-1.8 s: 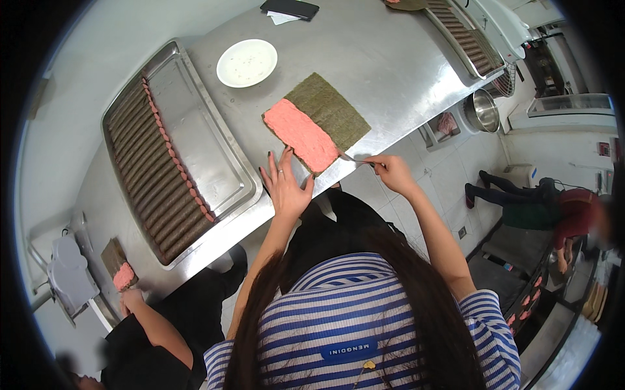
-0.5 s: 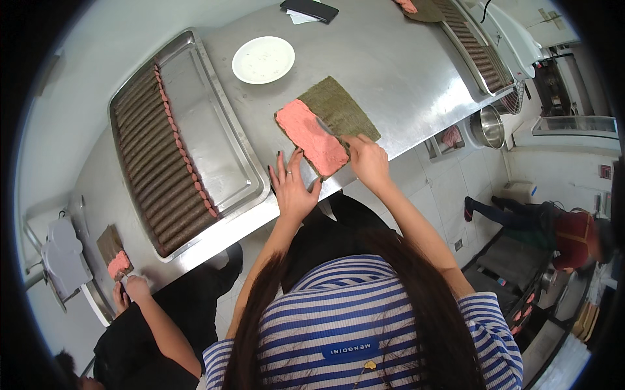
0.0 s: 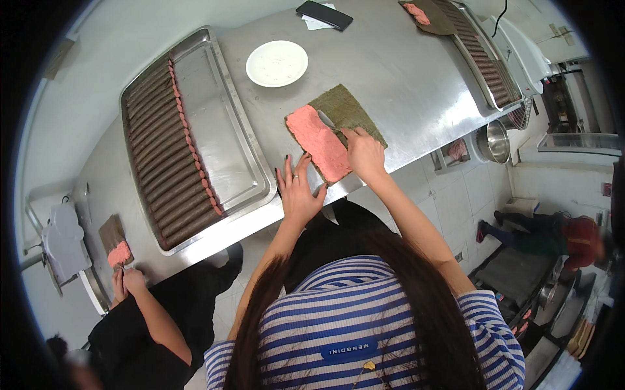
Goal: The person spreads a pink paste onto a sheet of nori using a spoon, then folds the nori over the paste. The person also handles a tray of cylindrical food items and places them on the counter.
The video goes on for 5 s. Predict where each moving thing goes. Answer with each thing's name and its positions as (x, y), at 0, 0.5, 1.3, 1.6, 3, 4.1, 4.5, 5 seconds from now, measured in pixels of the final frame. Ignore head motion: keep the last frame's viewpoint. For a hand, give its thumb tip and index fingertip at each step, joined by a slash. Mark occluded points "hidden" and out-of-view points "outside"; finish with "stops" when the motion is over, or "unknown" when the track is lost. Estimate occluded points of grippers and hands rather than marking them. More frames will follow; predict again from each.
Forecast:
metal spoon: (335, 129) (319, 121) (342, 165) (357, 162) (334, 149) (335, 142) (325, 124) (307, 99)
right hand: (350, 145)/(342, 133) (338, 135)/(328, 126) (358, 182)/(351, 168) (368, 186)/(364, 170) (357, 143)/(342, 142) (352, 128)/(340, 134) (345, 112)/(335, 117) (331, 94)/(319, 95)

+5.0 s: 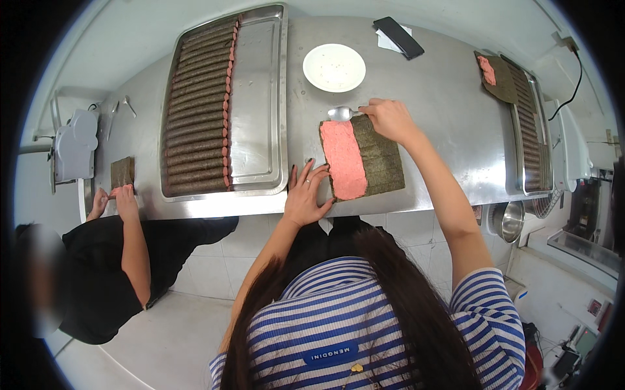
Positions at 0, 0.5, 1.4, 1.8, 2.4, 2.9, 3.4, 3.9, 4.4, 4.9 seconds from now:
metal spoon: (351, 112) (336, 146) (343, 135) (352, 176) (353, 133) (356, 190) (363, 197) (361, 193) (349, 207) (357, 199)
right hand: (375, 117)/(363, 113) (359, 159)/(351, 150) (360, 153)/(353, 142) (372, 180)/(362, 169) (369, 146)/(364, 135) (382, 187)/(370, 184) (387, 196)/(375, 190) (380, 205)/(371, 195) (368, 219)/(361, 208) (371, 218)/(371, 206)

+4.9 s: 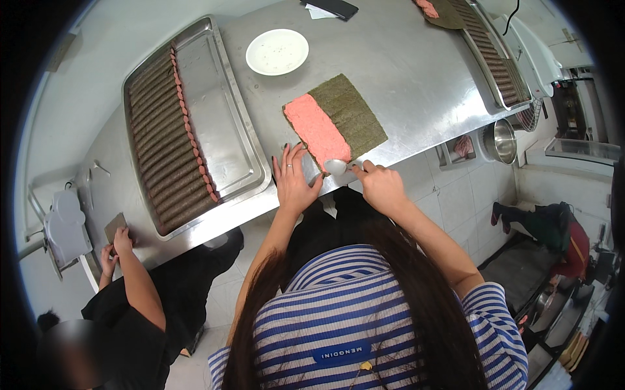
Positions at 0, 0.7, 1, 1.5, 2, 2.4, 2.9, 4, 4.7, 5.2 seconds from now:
metal spoon: (345, 168) (361, 157) (352, 160) (367, 148) (363, 151) (334, 123) (331, 110) (332, 86) (307, 97) (329, 86)
right hand: (365, 181)/(361, 170) (382, 164)/(375, 158) (372, 167)/(367, 160) (391, 152)/(379, 146) (387, 147)/(372, 146) (351, 109)/(339, 115) (348, 99)/(337, 103) (348, 83)/(339, 84) (328, 91)/(316, 92) (346, 83)/(338, 84)

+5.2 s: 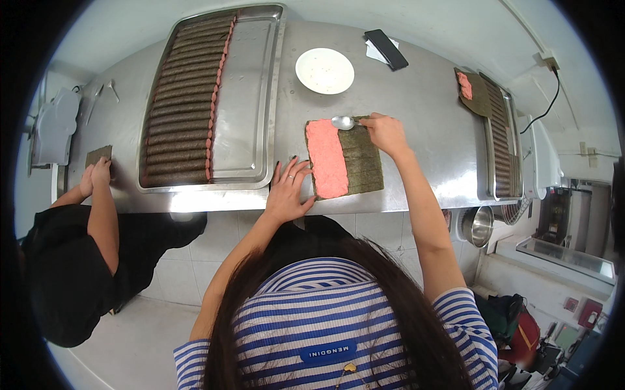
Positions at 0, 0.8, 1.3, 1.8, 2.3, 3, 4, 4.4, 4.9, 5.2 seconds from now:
metal spoon: (353, 122) (351, 126) (348, 146) (355, 199) (358, 172) (346, 163) (321, 157) (315, 148) (319, 134) (312, 133)
right hand: (369, 125)/(362, 123) (371, 133)/(361, 129) (366, 153)/(358, 151) (375, 210)/(367, 205) (368, 192)/(366, 182) (349, 189)/(352, 175) (338, 174)/(337, 160) (332, 167)/(331, 152) (326, 156)/(331, 141) (319, 153)/(321, 144)

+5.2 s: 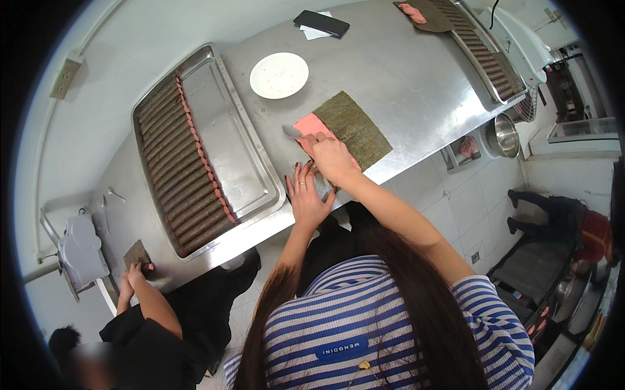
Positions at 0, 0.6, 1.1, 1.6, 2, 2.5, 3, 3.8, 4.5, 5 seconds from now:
metal spoon: (301, 136) (322, 136) (341, 153) (343, 169) (358, 171) (360, 174) (356, 127) (350, 138) (374, 173) (359, 146)
right hand: (316, 149)/(315, 140) (340, 156)/(335, 143) (357, 172)/(351, 157) (359, 190)/(356, 172) (373, 195)/(368, 177) (376, 201)/(370, 181) (376, 137)/(365, 132) (370, 143)/(360, 141) (398, 174)/(387, 170) (381, 152)/(371, 148)

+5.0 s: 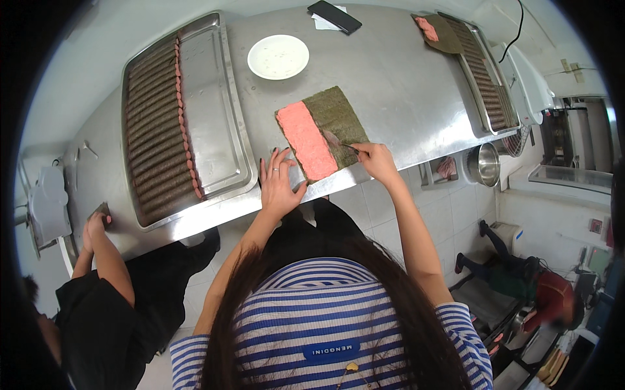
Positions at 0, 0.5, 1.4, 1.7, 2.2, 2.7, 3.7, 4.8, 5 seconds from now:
metal spoon: (341, 143) (355, 164) (337, 135) (337, 143) (350, 171) (340, 171) (334, 150) (325, 180) (334, 177)
right hand: (362, 154)/(353, 147) (379, 169)/(370, 164) (357, 143)/(351, 140) (358, 148)/(352, 145) (371, 176)/(366, 175) (353, 195)/(354, 181) (346, 177)/(343, 161) (342, 199)/(339, 184) (348, 198)/(347, 183)

